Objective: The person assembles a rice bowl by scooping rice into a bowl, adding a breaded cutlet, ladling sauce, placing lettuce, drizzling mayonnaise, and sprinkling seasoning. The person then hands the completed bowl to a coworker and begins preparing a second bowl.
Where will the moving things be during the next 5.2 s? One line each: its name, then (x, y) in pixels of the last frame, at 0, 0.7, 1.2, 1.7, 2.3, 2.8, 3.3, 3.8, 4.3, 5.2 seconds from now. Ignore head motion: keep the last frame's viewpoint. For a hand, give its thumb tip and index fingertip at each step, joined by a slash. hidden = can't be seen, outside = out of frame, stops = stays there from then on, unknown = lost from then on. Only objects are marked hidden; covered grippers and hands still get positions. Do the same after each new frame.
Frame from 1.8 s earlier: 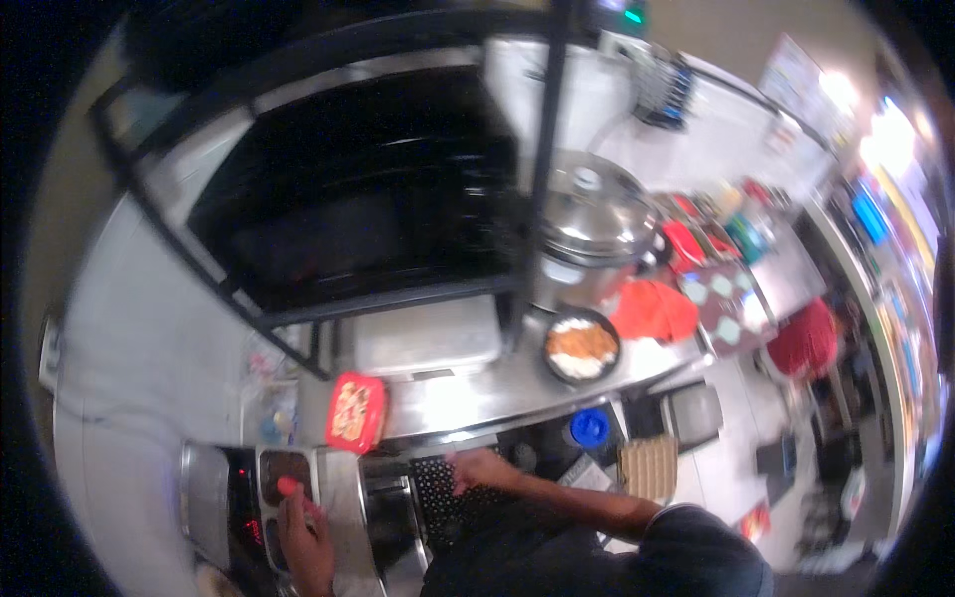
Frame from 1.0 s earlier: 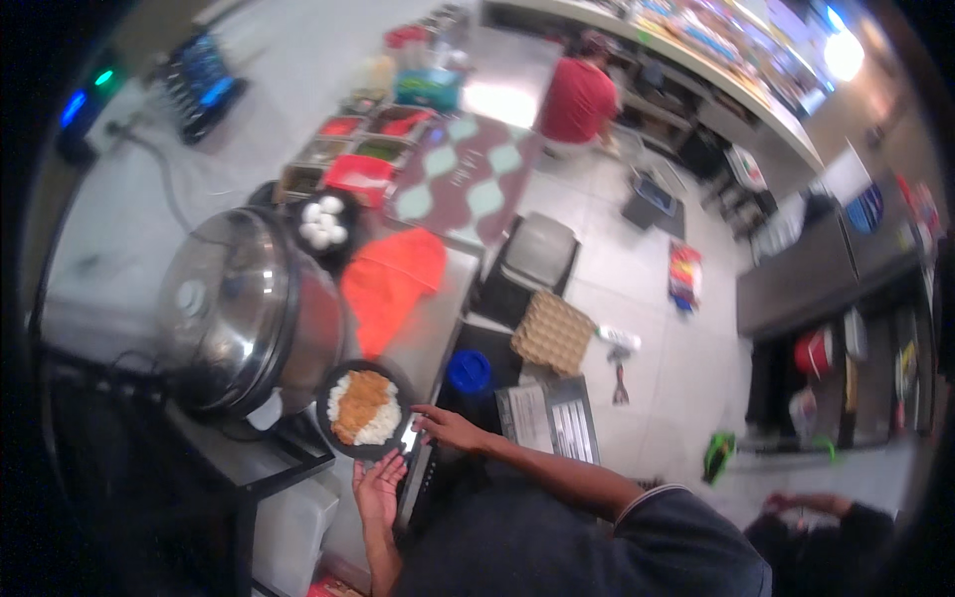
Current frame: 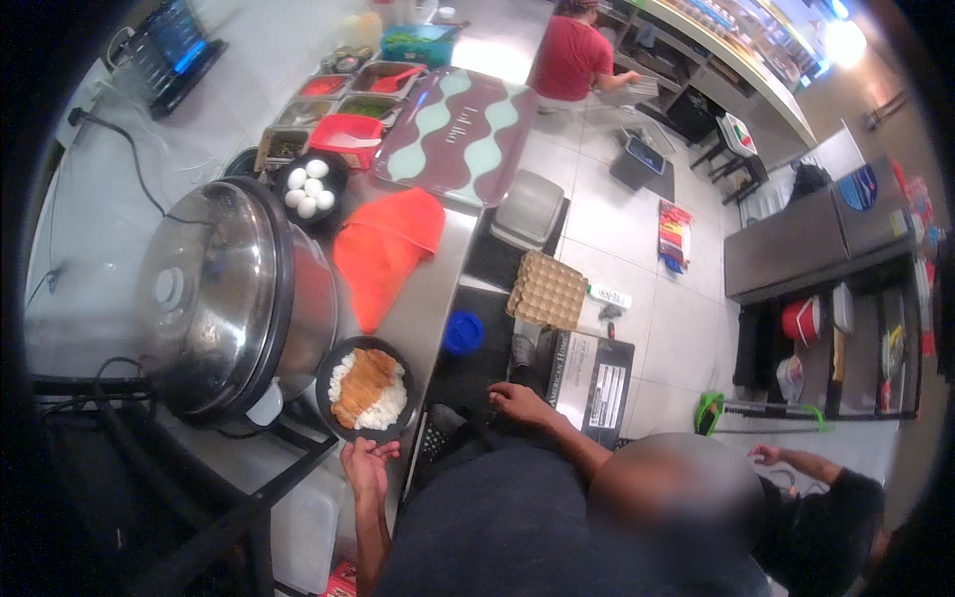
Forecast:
black bowl of rice and cutlet: (367, 390) (455, 135) (456, 111) (456, 111) (456, 111) (456, 111) (455, 124) (455, 114) stops
orange cloth: (385, 248) (385, 248) (385, 248) (385, 248) (382, 238) (394, 218) stops
red sauce ladle: (391, 82) (391, 82) (391, 82) (391, 82) (391, 82) (391, 82) (393, 77) (373, 100) (355, 105) (371, 91)
left hand: (365, 437)/(362, 440) (450, 177)/(450, 180) (472, 180)/(463, 181) (182, 283)/(164, 290) (436, 211)/(428, 204) (389, 146)/(384, 148) (416, 78)/(419, 64) (414, 84)/(416, 79) (349, 98)/(346, 95) (368, 100)/(374, 100)
right hand: (490, 395)/(488, 389) (535, 178)/(521, 152) (562, 239)/(561, 240) (456, 225)/(455, 247) (477, 177)/(470, 184) (535, 135)/(530, 143) (517, 102)/(518, 89) (489, 105)/(483, 97) stops

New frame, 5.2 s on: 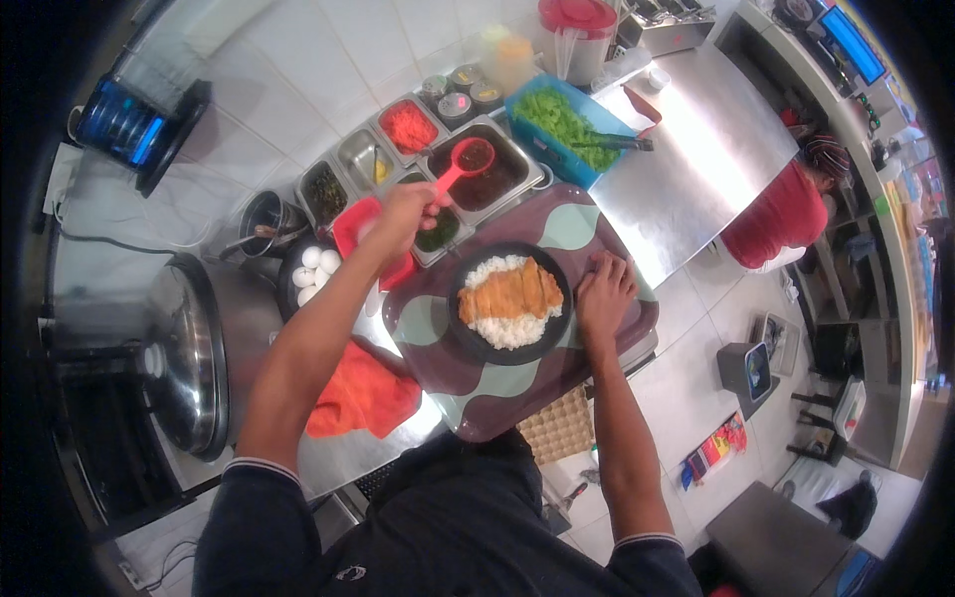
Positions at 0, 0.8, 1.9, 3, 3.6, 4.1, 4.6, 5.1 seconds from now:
red sauce ladle: (466, 161) (525, 274) (516, 281) (454, 295) (501, 289) (457, 301) (504, 298) (514, 272)
left hand: (433, 193)/(442, 196) (482, 306)/(489, 311) (477, 317)/(480, 310) (426, 356)/(423, 334) (465, 350)/(465, 328) (438, 362)/(435, 338) (479, 352)/(481, 327) (476, 311)/(476, 301)

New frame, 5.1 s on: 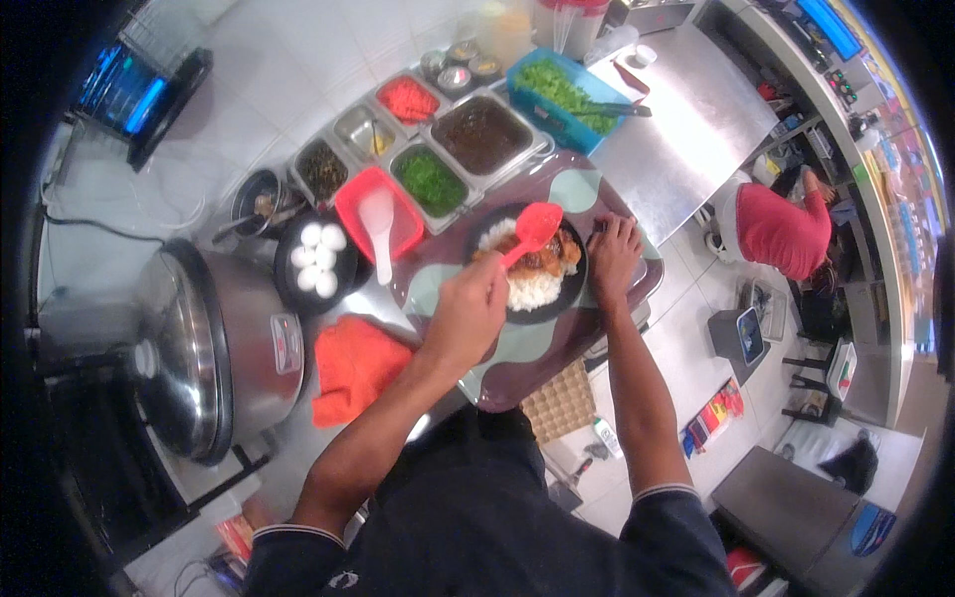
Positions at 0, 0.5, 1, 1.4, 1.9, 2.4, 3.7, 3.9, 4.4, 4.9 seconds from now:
red sauce ladle: (533, 230) (479, 155) (503, 158) (560, 242) (564, 246) (551, 229) (463, 142) stops
metal tongs: (612, 109) (612, 109) (612, 109) (612, 109) (612, 109) (612, 109) hidden hidden hidden (558, 34)
left hand: (498, 270)/(497, 260) (455, 165)/(453, 168) (460, 179)/(461, 177) (516, 276)/(524, 254) (518, 284)/(531, 258) (505, 266)/(519, 242) (561, 82)/(561, 77) (546, 86)/(548, 85) (523, 69)/(517, 70) (541, 29)/(525, 31)

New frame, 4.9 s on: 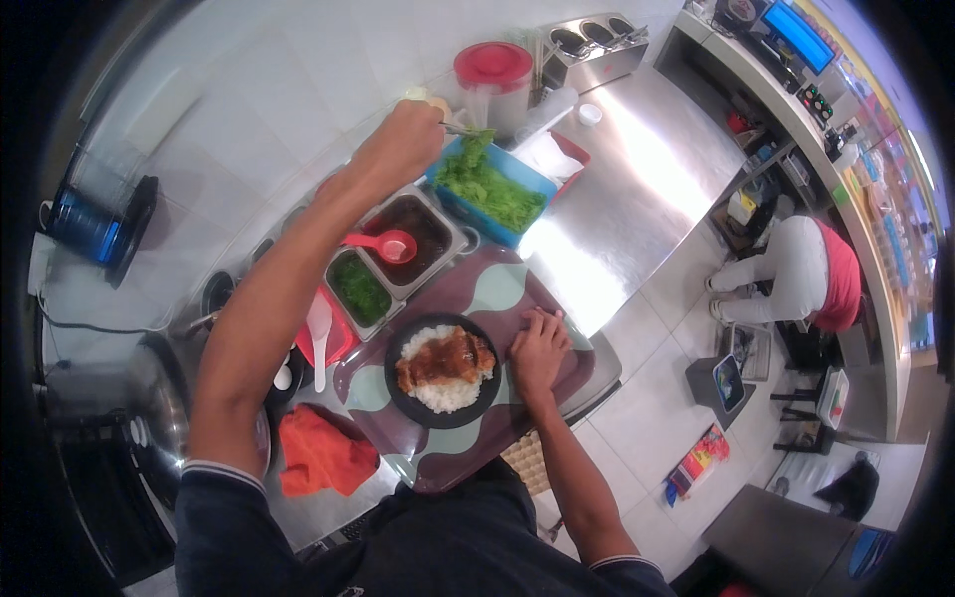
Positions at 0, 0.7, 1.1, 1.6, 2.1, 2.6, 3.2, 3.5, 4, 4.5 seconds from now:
metal tongs: (460, 130) (354, 258) (266, 414) (367, 436) (429, 402) (396, 415) (395, 418) (397, 419) (406, 411) (420, 416)
bunch of lettuce leaves: (470, 155) (459, 133) (350, 438) (402, 415) (452, 393) (441, 404) (440, 405) (448, 397) stops
left hand: (442, 128)/(430, 130) (211, 146)/(203, 109) (192, 477)/(173, 433) (342, 465)/(342, 444) (417, 438)/(424, 416) (380, 438)/(379, 419) (380, 439)/(375, 423) (385, 437)/(383, 420) (378, 431)/(390, 409) (393, 432)/(400, 415)

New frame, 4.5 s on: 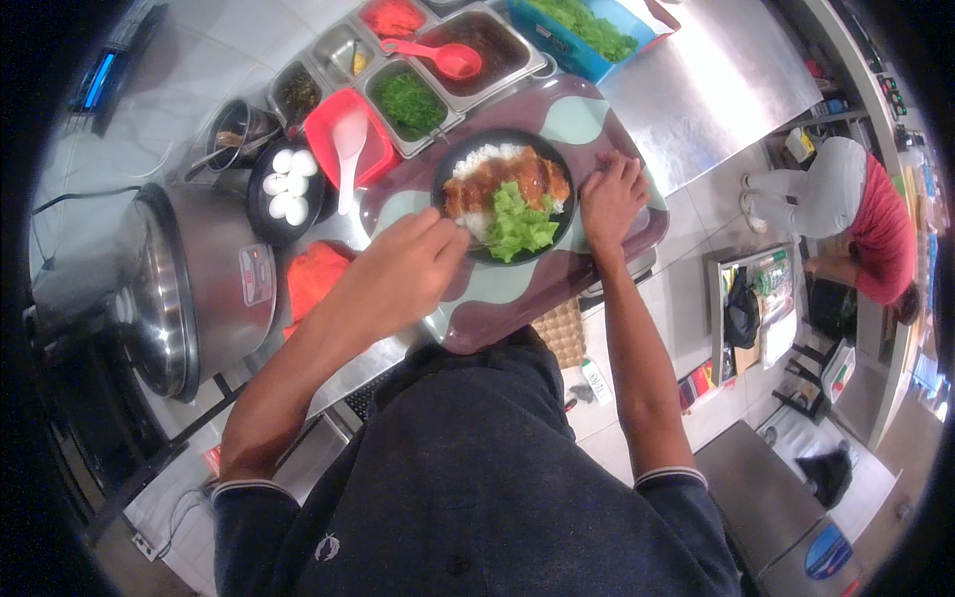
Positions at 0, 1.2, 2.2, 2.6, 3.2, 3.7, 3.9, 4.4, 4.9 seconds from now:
metal tongs: (477, 243) (476, 245) (470, 227) (485, 243) (464, 234) (487, 240) (496, 233) (496, 229) (496, 224)
bunch of lettuce leaves: (519, 222) (519, 224) (515, 224) (516, 229) (512, 230) (521, 227) (522, 225) (541, 223) (521, 226)
left hand: (439, 264)/(450, 241) (444, 256)/(431, 265) (455, 248)/(455, 220) (450, 277)/(454, 253) (445, 257)/(446, 239) (466, 266)/(469, 247) (477, 261)/(479, 245) (504, 254)/(512, 236) (469, 269)/(472, 244)

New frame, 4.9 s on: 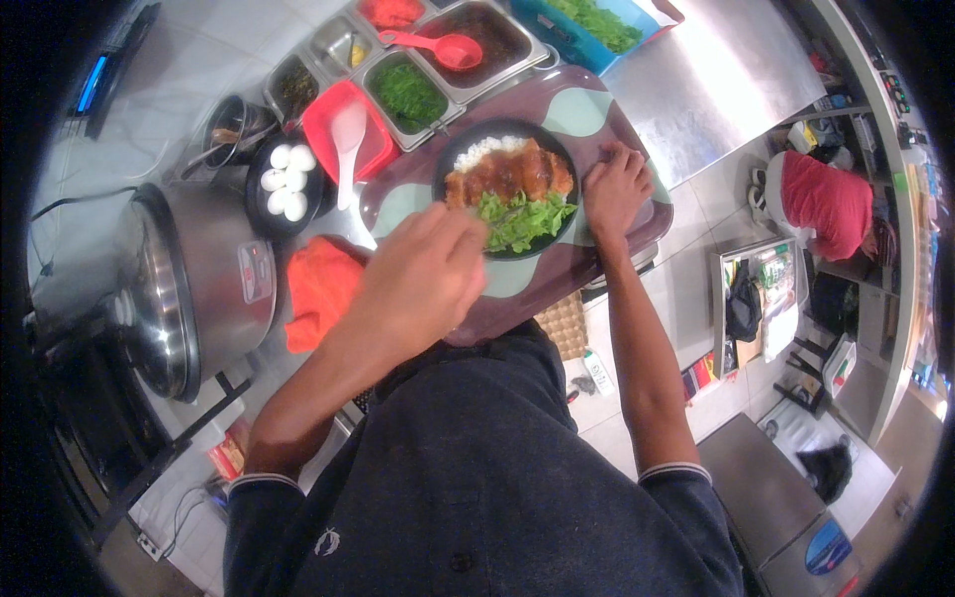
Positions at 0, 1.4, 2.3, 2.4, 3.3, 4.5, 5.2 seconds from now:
metal tongs: (498, 219) (570, 9) (570, 9) (570, 9) hidden hidden hidden
mayonnaise squeeze bottle: hidden outside (469, 235) (464, 230) (440, 193) (407, 208) (425, 182)
left hand: (471, 266)/(475, 240) outside (458, 283)/(468, 193) (440, 266)/(461, 183) (457, 211)/(489, 185) (427, 231)/(472, 191) (454, 197)/(490, 170)
right hand: (606, 165)/(612, 147) (593, 182)/(602, 164) (599, 168)/(612, 150) (601, 169)/(608, 151) stops

